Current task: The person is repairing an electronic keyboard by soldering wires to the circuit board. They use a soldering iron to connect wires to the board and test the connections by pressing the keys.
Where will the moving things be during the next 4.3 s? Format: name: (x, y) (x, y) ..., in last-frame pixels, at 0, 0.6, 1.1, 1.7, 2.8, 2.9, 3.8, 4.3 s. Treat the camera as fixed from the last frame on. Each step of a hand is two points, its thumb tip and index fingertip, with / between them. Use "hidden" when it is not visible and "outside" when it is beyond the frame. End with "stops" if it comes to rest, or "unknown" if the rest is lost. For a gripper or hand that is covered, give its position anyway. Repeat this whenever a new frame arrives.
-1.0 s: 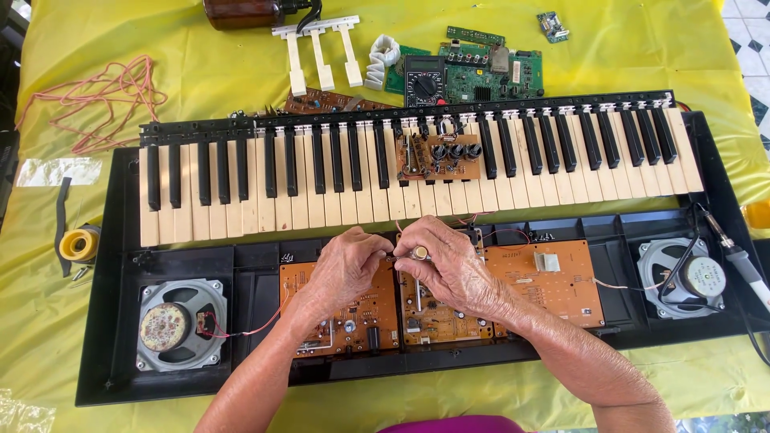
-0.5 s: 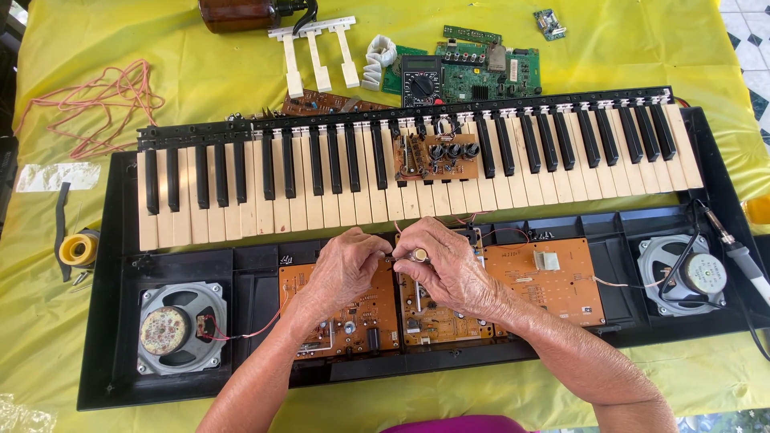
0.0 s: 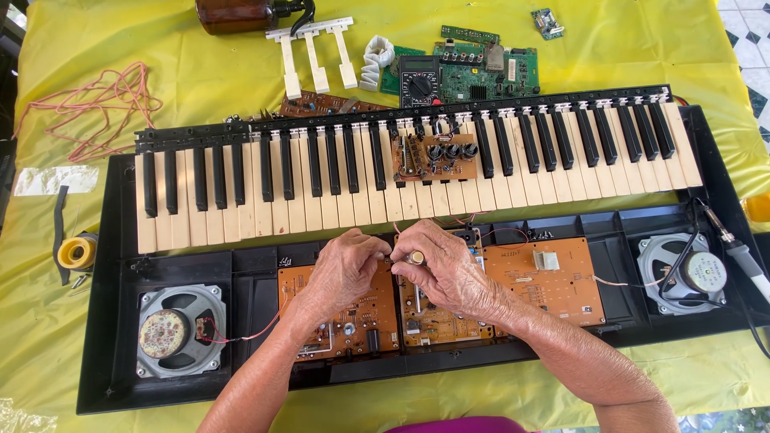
screwdriver with gold-capped handle: (415, 257) hidden hidden (400, 264) (400, 260) (401, 254) (405, 258) (407, 247)
left hand: (378, 255)/(384, 259) (389, 260)/(374, 267) (390, 263)/(379, 271) (393, 258)/(384, 265) stops
right hand: (392, 263)/(392, 258) (386, 265)/(374, 258) (385, 270)/(372, 246) (384, 263)/(385, 258) (391, 264)/(385, 256) (394, 260)/(390, 248) (394, 260)/(385, 254) (394, 252)/(396, 246)

